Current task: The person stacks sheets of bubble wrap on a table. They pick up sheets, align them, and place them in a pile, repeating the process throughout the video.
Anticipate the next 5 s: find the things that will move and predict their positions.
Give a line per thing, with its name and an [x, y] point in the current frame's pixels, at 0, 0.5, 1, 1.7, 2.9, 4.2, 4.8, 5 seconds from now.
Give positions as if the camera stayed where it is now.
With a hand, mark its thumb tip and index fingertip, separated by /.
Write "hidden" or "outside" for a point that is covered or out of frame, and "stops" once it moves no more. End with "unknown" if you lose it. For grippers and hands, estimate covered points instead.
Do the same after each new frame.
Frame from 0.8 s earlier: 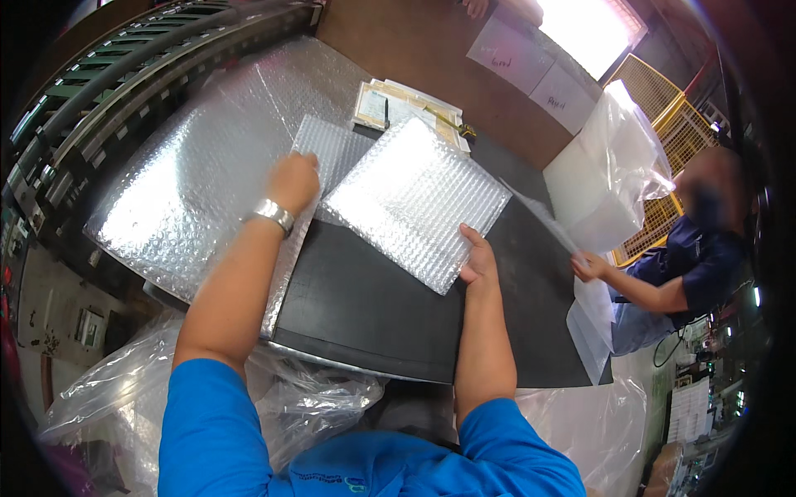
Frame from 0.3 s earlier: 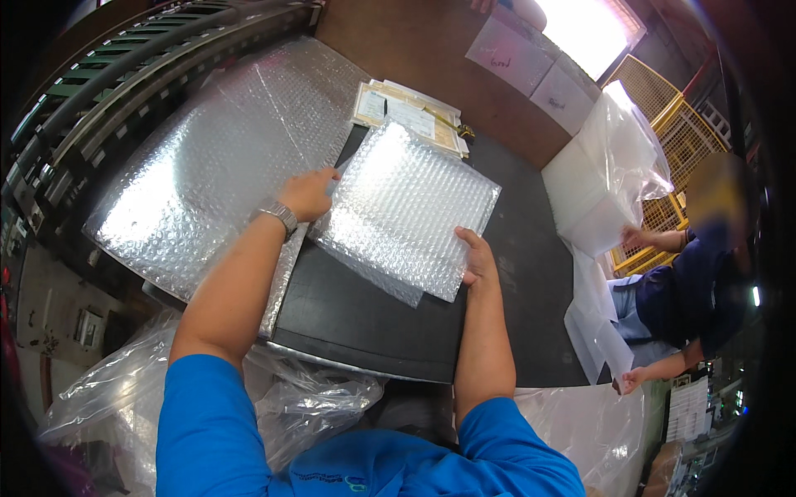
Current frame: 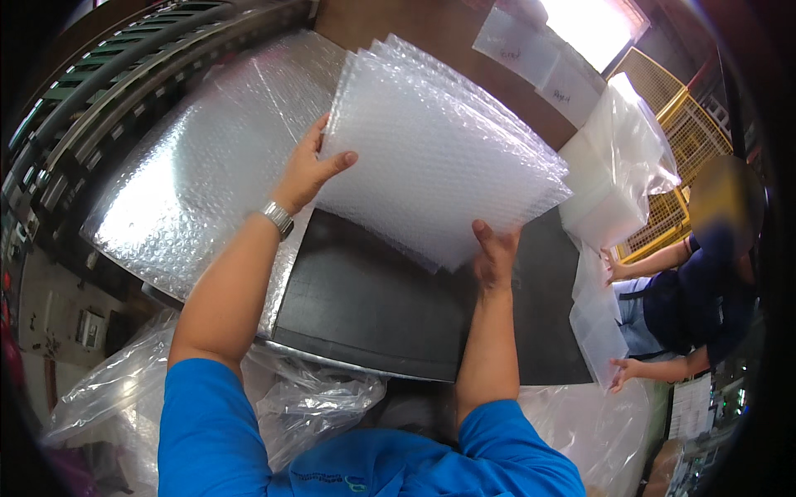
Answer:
stack of bubble wrap sheets: [435, 155] [429, 166] [427, 171] [433, 161] [456, 200] [458, 243] [444, 250] [463, 270]
left hand: [358, 157]/[330, 117] [368, 181]/[329, 124] [386, 210]/[344, 116] [384, 182]/[359, 147] [389, 215]/[381, 175] [391, 238]/[394, 196] [386, 263]/[386, 237] [413, 284]/[413, 257]
right hand: [470, 223]/[495, 190] [460, 220]/[489, 192] [482, 182]/[474, 119] [501, 169]/[542, 122] [556, 219]/[553, 212] [509, 271]/[509, 254] [655, 353]/[660, 338] [644, 347]/[662, 316]

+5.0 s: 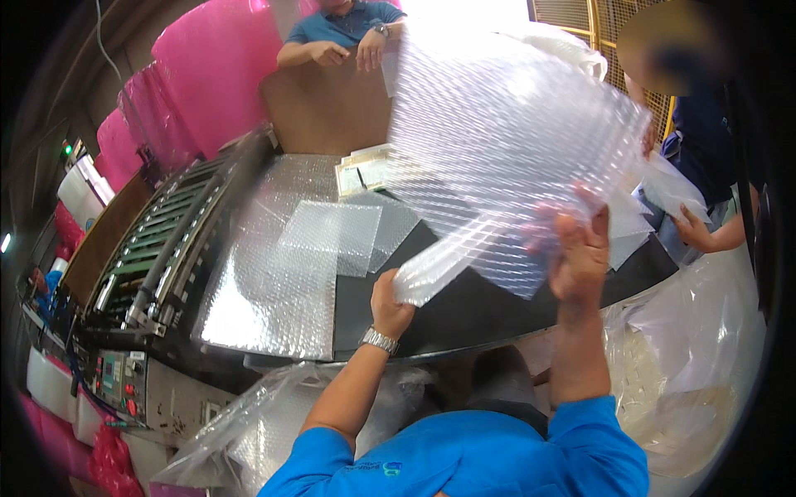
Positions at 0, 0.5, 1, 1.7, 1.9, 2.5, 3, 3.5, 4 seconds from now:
stack of bubble wrap sheets: [442, 261] [435, 278] [437, 269] [415, 262] [440, 269] [415, 240] [418, 236] [449, 250] [466, 244]
bubble wrap sheet: [510, 155] [258, 450] outside [293, 417] stops
left hand: [412, 289]/[399, 271] [420, 294]/[409, 288] [417, 291]/[400, 286] [382, 288]/[397, 284] [401, 293]/[422, 291] [384, 272]/[405, 265] [383, 279]/[411, 268] [437, 325]/[435, 311] [347, 284]/[366, 268]
right hand: [562, 223]/[568, 187] [330, 404]/[295, 410] [310, 464]/[276, 470] [494, 265]/[508, 247] [460, 266]/[455, 252] [478, 269]/[461, 266] [492, 272]/[465, 266] [514, 305]/[510, 285] [523, 294]/[520, 268]

